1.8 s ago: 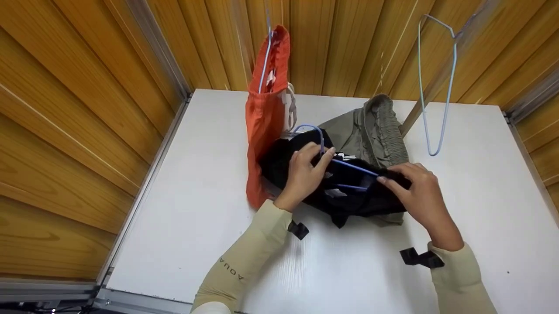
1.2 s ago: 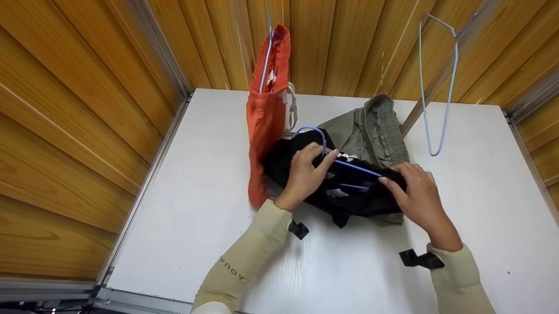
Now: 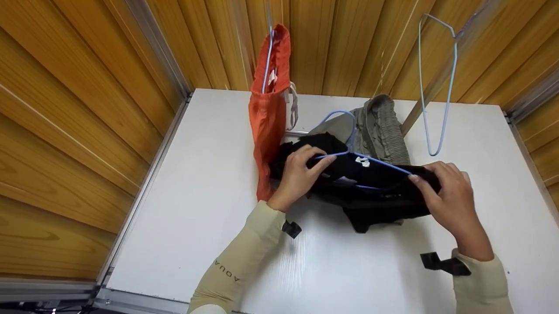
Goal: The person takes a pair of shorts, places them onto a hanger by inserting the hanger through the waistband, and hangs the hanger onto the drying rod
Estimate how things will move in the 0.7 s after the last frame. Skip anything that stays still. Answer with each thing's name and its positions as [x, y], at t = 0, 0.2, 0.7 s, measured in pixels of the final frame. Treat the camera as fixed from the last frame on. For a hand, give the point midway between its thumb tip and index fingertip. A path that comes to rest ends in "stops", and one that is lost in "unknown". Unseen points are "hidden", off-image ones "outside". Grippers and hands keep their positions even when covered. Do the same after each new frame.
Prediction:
blue wire hanger: [350, 159] [354, 158] [361, 155]
left hand: [336, 161] [336, 161] [322, 164]
right hand: [422, 177] [425, 178] [434, 178]

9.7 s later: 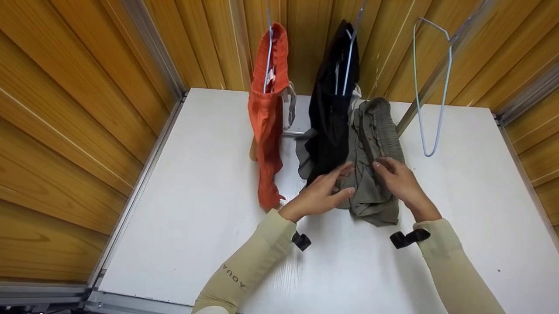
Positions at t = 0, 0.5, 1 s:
right hand: [381, 162] [383, 167] [386, 174]

